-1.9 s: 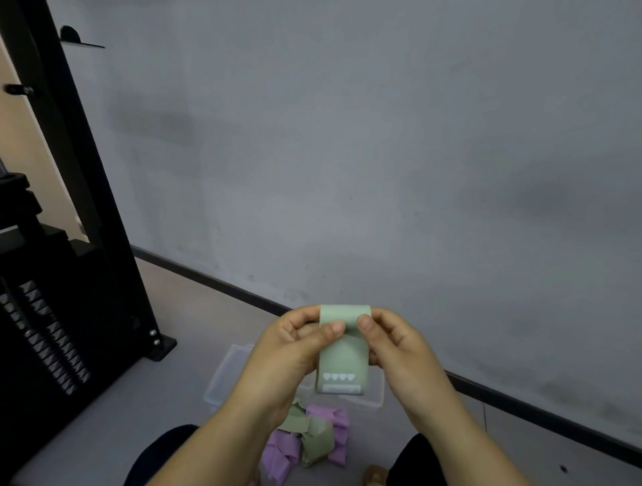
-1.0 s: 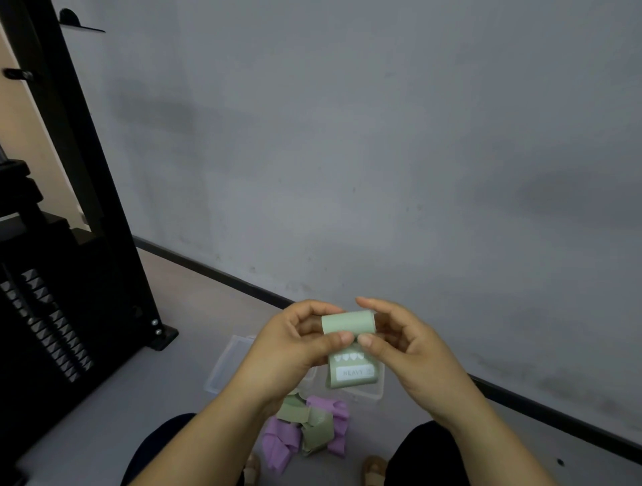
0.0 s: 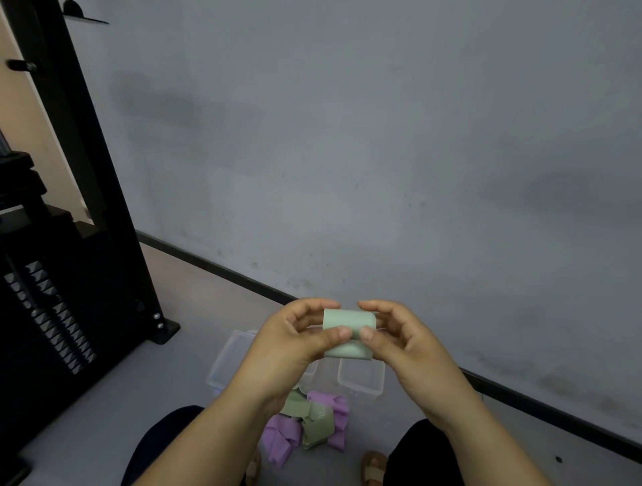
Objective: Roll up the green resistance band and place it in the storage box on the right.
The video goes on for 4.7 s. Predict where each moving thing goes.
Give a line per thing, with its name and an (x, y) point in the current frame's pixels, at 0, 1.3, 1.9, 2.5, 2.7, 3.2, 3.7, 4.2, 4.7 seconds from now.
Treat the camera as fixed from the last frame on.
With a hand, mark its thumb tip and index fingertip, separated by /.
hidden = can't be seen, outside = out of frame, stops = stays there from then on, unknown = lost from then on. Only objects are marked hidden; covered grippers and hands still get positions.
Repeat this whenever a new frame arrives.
green resistance band: (349, 329) (349, 336) (351, 337) (358, 334) (357, 336) (357, 338) (355, 347) (341, 354) (340, 343)
left hand: (349, 334)/(341, 308) (349, 330)/(364, 331) (351, 331)/(365, 332) (343, 327)/(363, 330) (339, 325)/(357, 329) (357, 333)/(363, 330) (360, 345)/(364, 338) (343, 354)/(347, 344) (343, 342)/(344, 337)
right hand: (359, 329)/(353, 305) (342, 381)/(329, 293) (343, 370)/(334, 311) (349, 366)/(341, 306) (353, 363)/(340, 310) (350, 372)/(336, 297) (338, 376)/(336, 320) (331, 370)/(327, 330) (327, 361)/(331, 331)

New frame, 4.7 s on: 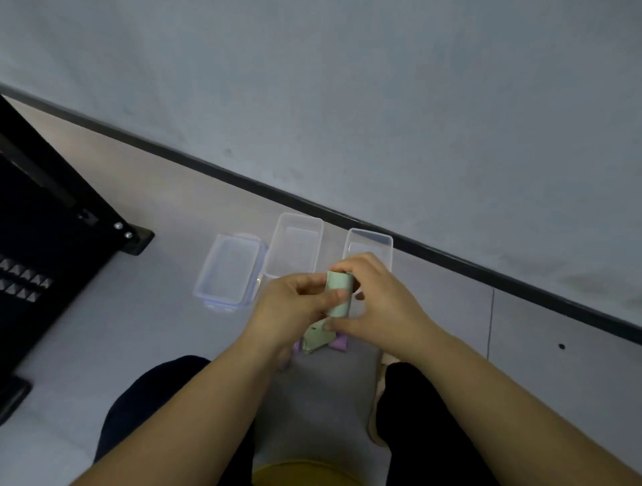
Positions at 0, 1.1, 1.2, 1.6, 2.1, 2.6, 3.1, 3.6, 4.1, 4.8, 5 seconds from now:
green resistance band: (339, 294) (339, 257) (338, 259) (332, 255) (332, 242) (358, 253) (384, 278) (399, 270) (402, 262) (374, 267) (364, 272)
clear plastic storage box: (294, 248) (296, 247) (296, 248) (296, 240) (299, 232) (299, 239) stops
left hand: (344, 294)/(345, 282) (284, 280)/(287, 274) (281, 281)/(288, 279) (293, 244)/(294, 242) (298, 211)/(304, 212) (295, 256)/(297, 256) (346, 285)/(351, 276) (361, 253)/(362, 252) (362, 244)/(366, 242) (346, 296)/(349, 297) (343, 285)/(343, 282)
right hand: (320, 321)/(324, 274) (343, 248)/(339, 254) (345, 250)/(340, 257) (333, 245)/(330, 251) (336, 232)/(332, 236) (360, 246)/(358, 249) (387, 271)/(385, 273) (404, 262)/(401, 264) (408, 253)/(405, 255) (376, 263)/(377, 259) (364, 271)/(367, 266)

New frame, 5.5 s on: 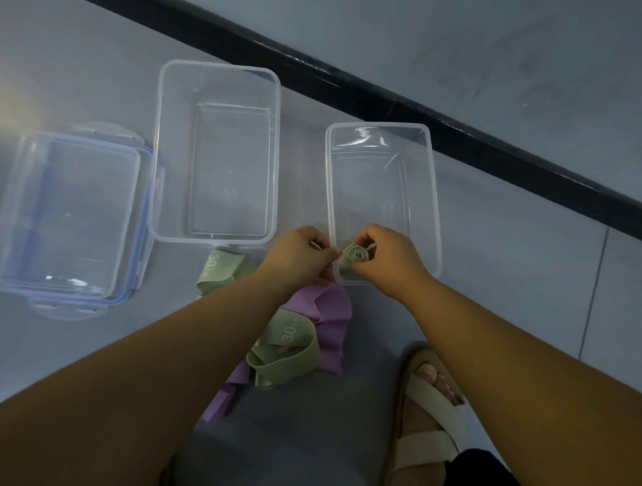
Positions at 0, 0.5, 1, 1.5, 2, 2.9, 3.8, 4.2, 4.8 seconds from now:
green resistance band: (353, 258) (349, 264) (348, 267) (347, 267) (349, 266) (350, 263) (350, 271) stops
green resistance band: (279, 331) (279, 331) (279, 331) (279, 331) (279, 331) (279, 331) (222, 324) (124, 383) hidden
purple resistance band: (328, 316) (328, 316) (328, 316) (328, 316) (328, 316) (328, 316) (281, 292) (299, 323) (221, 450)
left hand: (338, 249)/(330, 251) (336, 250)/(330, 251) (337, 250)/(330, 252) (337, 250)/(331, 252) (336, 249)/(331, 252) (231, 279)/(216, 260) (245, 291)/(232, 257) (207, 259)/(208, 268) unknown
right hand: (347, 260)/(355, 248) (346, 265)/(345, 246) (346, 261)/(350, 254) (343, 259)/(345, 255) (342, 260)/(341, 251) (341, 256)/(344, 251) (290, 328)/(282, 287) (308, 321)/(307, 315) outside

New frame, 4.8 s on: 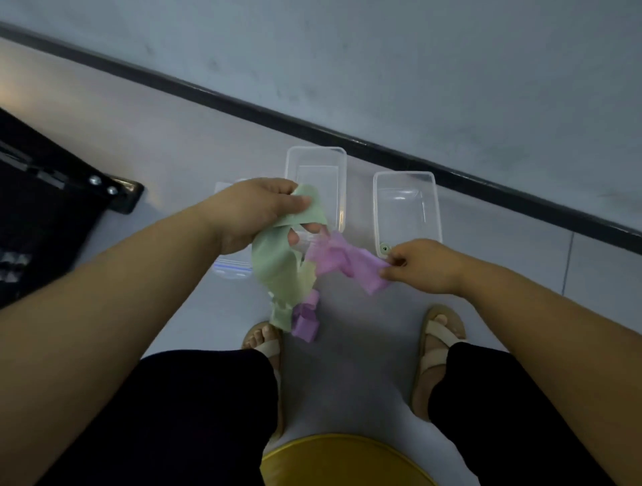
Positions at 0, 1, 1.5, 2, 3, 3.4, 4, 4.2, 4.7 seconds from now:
green resistance band: (283, 243) (259, 279) (262, 236) (246, 246) (226, 244) (243, 249) (270, 262) (256, 263) (249, 240)
purple resistance band: (346, 261) (327, 285) (322, 249) (306, 234) (350, 231) (328, 238) (345, 233) (346, 230) (292, 230)
left hand: (313, 200)/(319, 212) (317, 199)/(323, 217) (306, 181)/(305, 223) (274, 161)/(288, 211) (263, 205)/(265, 220) (281, 205)/(293, 206) (298, 205)/(300, 225) (309, 235)/(293, 236) (297, 200)/(296, 213)
right hand: (376, 271)/(389, 281) (323, 211)/(317, 243) (324, 209)/(327, 219) (308, 235)/(317, 235) (372, 205)/(363, 213) (358, 212)/(340, 218) (370, 202)/(357, 210) (382, 204)/(367, 201) (294, 223)/(292, 190)

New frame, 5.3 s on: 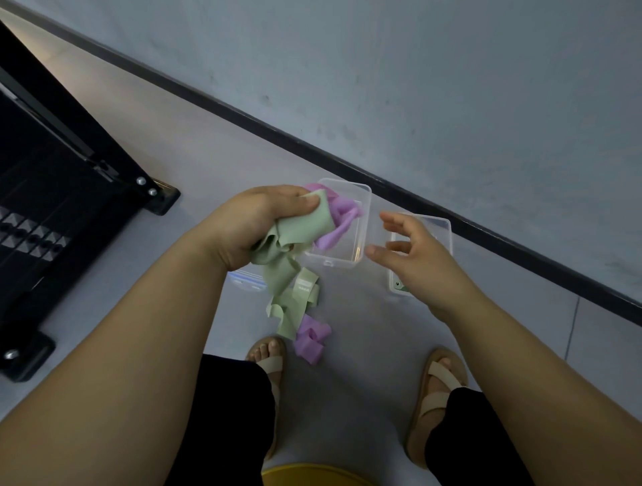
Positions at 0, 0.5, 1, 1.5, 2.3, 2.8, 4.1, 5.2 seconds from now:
green resistance band: (293, 235) (296, 286) (357, 317) (323, 304) (341, 272) (338, 302) (365, 286) (485, 328)
purple resistance band: (335, 215) (365, 260) (380, 274) (356, 263) (347, 226) (319, 253) (316, 324) (313, 302)
left hand: (327, 210)/(320, 221) (324, 227)/(320, 223) (339, 199)/(338, 209) (338, 229)/(342, 232) (292, 198)/(295, 205) (310, 204)/(322, 214) (361, 271)/(341, 300) (292, 313)/(296, 280)
right hand: (364, 241)/(378, 206) (366, 236)/(361, 235) (368, 255)/(374, 227) (373, 254)/(378, 220) (435, 209)/(416, 207) (344, 252)/(334, 256) (345, 284)/(358, 232) (490, 287)/(473, 286)

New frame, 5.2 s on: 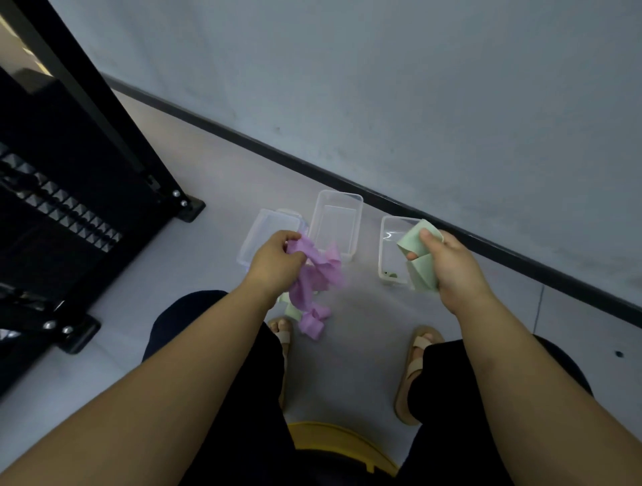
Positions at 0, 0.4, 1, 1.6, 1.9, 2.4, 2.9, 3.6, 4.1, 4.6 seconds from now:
green resistance band: (421, 255) (381, 248) (386, 316) (385, 315) (504, 340) (522, 356) (562, 393) (538, 340) (451, 356) (489, 349)
purple resistance band: (314, 269) (322, 342) stops
left hand: (299, 250)/(301, 233) (371, 253)/(359, 219) (436, 244)/(412, 258) (375, 215)/(392, 237) (430, 212)/(479, 166) unknown
right hand: (421, 228)/(412, 229) (401, 215)/(385, 224) (436, 295)/(436, 271) (525, 250)/(538, 216) (557, 142)/(583, 154) unknown

